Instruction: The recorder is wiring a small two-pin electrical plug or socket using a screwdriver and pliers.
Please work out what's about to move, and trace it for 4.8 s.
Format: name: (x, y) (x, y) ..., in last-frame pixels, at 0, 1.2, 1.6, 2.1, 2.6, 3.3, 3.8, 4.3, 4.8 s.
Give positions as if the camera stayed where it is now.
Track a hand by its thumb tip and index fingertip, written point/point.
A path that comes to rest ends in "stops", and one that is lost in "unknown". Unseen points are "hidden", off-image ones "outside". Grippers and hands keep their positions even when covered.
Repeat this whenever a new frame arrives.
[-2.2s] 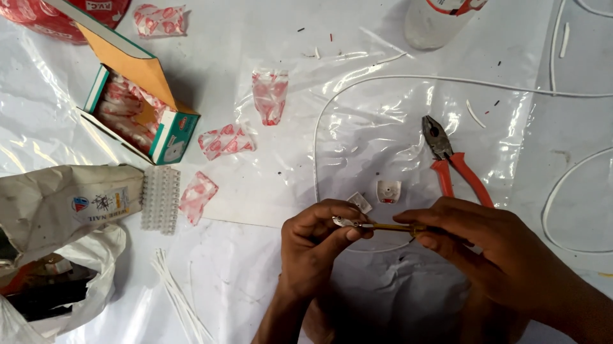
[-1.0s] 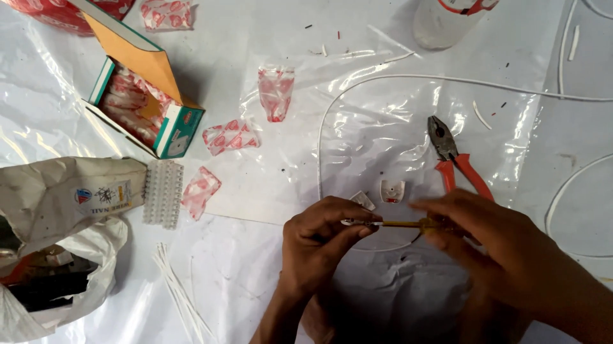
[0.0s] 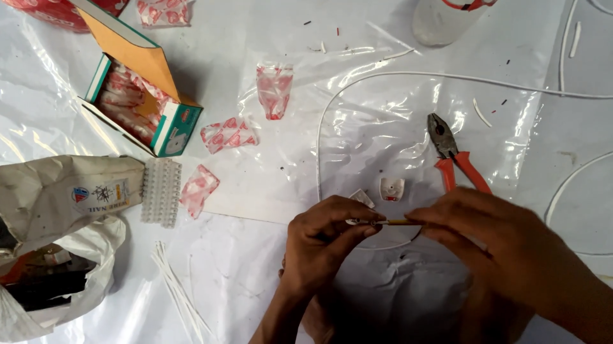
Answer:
small white plug core with metal terminals: (361, 222) (368, 226) (370, 228) (374, 229) (380, 234) (382, 236) (385, 225) (387, 218) (388, 219)
left hand: (371, 228)/(373, 219) (377, 235)/(381, 223) (381, 236)/(385, 225) (381, 240)/(368, 198) (390, 248)/(379, 197) (382, 245)/(375, 229) (375, 232)/(368, 221) (378, 231)/(377, 219) (378, 229)/(377, 221)
right hand: (429, 243)/(412, 216) (410, 244)/(404, 226) (411, 245)/(414, 229) (409, 233)/(409, 220) (388, 244)/(392, 230) (417, 220)/(402, 207) (396, 245)/(388, 207) (408, 228)/(401, 212) (408, 228)/(402, 214)

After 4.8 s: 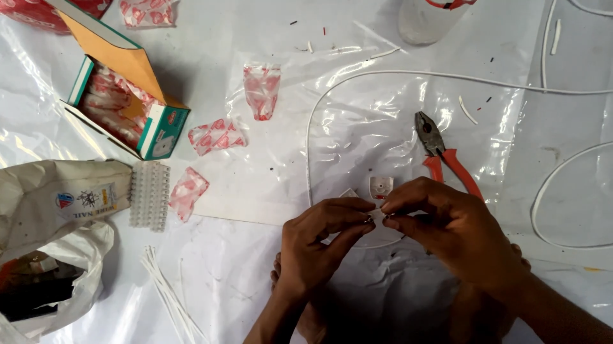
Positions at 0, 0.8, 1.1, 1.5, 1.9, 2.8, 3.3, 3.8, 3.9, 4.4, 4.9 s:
small white plug core with metal terminals: (376, 216) (376, 217) (376, 216) (374, 216) (370, 216) (328, 202) (320, 169) (315, 168) stops
white two-core electrical cable: (375, 72) (375, 72) (375, 72) (375, 72) (375, 72) (375, 72) (358, 78) stops
left hand: (367, 227)/(366, 219) (368, 227)/(365, 217) (366, 224)/(363, 219) (371, 226)/(370, 209) (367, 224)/(365, 211) (343, 205)/(338, 192) (331, 173)/(330, 162) (316, 184)/(321, 170) (314, 186)/(317, 171) (361, 224)/(363, 207) (362, 222)/(362, 202)
right hand: (396, 225)/(391, 210) (397, 224)/(389, 210) (396, 225)/(389, 210) (394, 225)/(385, 209) (396, 222)/(389, 208) (403, 188)/(408, 134) (391, 233)/(398, 226) (390, 221)/(385, 219) (391, 217)/(385, 215) (383, 221)/(381, 213) (380, 223)/(382, 213)

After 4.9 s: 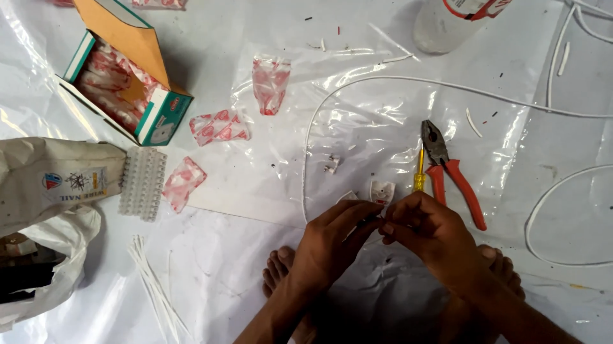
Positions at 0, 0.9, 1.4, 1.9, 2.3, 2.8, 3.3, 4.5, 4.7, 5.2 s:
small white plug core with metal terminals: (331, 164) (331, 164) (331, 164) (331, 164) (331, 164) (331, 164) (337, 166) (361, 216) (358, 215) (363, 214)
white two-core electrical cable: (378, 77) (382, 77) (382, 78) (383, 77) (383, 77) (388, 88) (387, 88) (381, 78) stops
left hand: (376, 226)/(378, 206) (362, 229)/(372, 215) (382, 228)/(386, 203) (379, 227)/(384, 208) (374, 228)/(380, 218) (373, 225)/(377, 206) (339, 177)/(331, 155) (366, 223)/(366, 206) (364, 218)/(363, 201) (369, 218)/(369, 199)
right hand: (391, 229)/(394, 218) (397, 218)/(387, 216) (397, 223)/(385, 213) (395, 226)/(386, 216) (382, 235)/(383, 227) (387, 229)/(386, 224) (399, 219)/(396, 212) (409, 214)/(395, 198) (407, 219)/(402, 207) (397, 228)/(400, 217)

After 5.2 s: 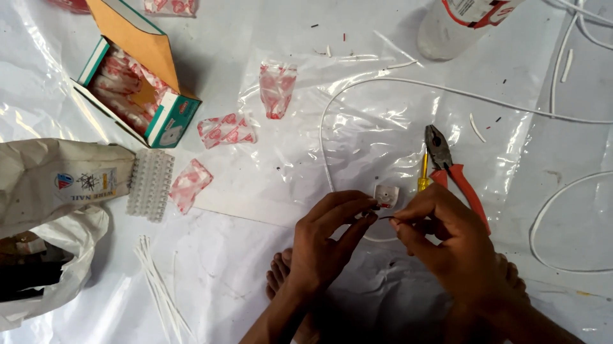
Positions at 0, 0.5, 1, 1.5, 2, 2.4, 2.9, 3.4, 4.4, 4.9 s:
yellow tester screwdriver: (423, 182) (423, 182) (423, 182) (423, 182) (423, 182) (423, 182) (419, 188) (479, 196) (434, 206) (431, 207)
small white plug core with metal terminals: (367, 214) (371, 216) (376, 217) (378, 216) (370, 222) (365, 224) (357, 224) (350, 226) stops
white two-core electrical cable: (386, 78) (387, 77) (387, 78) (386, 79) (385, 80) (378, 81) (367, 88) (336, 96) (331, 102) (330, 102)
left hand: (372, 219)/(373, 200) (374, 220)/(379, 201) (377, 223)/(382, 203) (375, 223)/(379, 206) (375, 231)/(378, 214) (375, 229)/(377, 213) (367, 228)/(366, 219) (364, 229)/(362, 219) (363, 236)/(364, 225) (364, 236)/(363, 226)
right hand: (400, 229)/(403, 219) (398, 225)/(400, 217) (396, 225)/(400, 216) (392, 228)/(395, 218) (384, 237)/(384, 210) (383, 233)/(385, 207) (408, 223)/(414, 205) (495, 182)/(494, 172) (435, 200)/(452, 183) (437, 203)/(458, 175)

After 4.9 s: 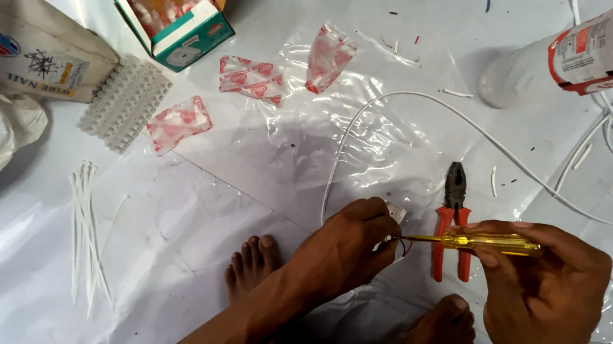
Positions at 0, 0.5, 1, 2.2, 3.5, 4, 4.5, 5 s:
yellow tester screwdriver: (473, 242) (469, 244) (465, 247) (448, 247) (454, 248) (455, 254) (464, 256) (481, 235)
small white plug core with metal terminals: (390, 238) (391, 239) (393, 240) (388, 240) hidden hidden hidden (400, 229)
left hand: (395, 250)/(396, 239) (395, 250)/(395, 241) (398, 251)/(394, 243) (389, 254)/(383, 246) (379, 249)/(376, 245) (382, 253)/(380, 248) (392, 251)/(393, 238) (398, 240)/(407, 221)
right hand: (490, 241)/(524, 220) (481, 245)/(501, 225) (471, 259)/(493, 229) (443, 266)/(462, 209) (430, 247)/(458, 234) (434, 249)/(448, 246) (434, 241)/(514, 237) (466, 240)/(465, 227)

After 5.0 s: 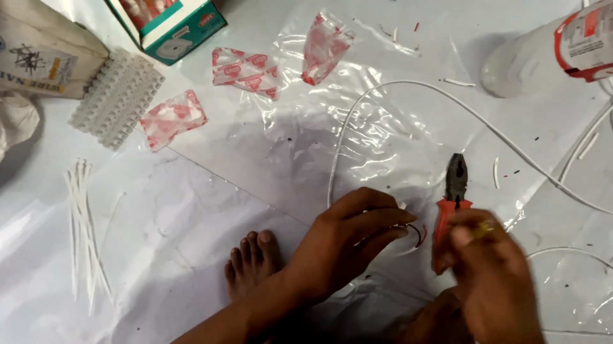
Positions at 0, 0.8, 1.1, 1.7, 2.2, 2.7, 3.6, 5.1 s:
yellow tester screwdriver: (482, 230) (464, 248) (467, 244) (501, 219) (489, 235) (485, 238) (539, 214) (452, 241)
right hand: (466, 235)/(466, 223) (424, 243)/(426, 236) (427, 240)/(431, 236) (503, 219)/(550, 176) (485, 232)/(519, 220) (478, 237)/(525, 216) (499, 212)/(506, 195) (421, 246)/(427, 241)

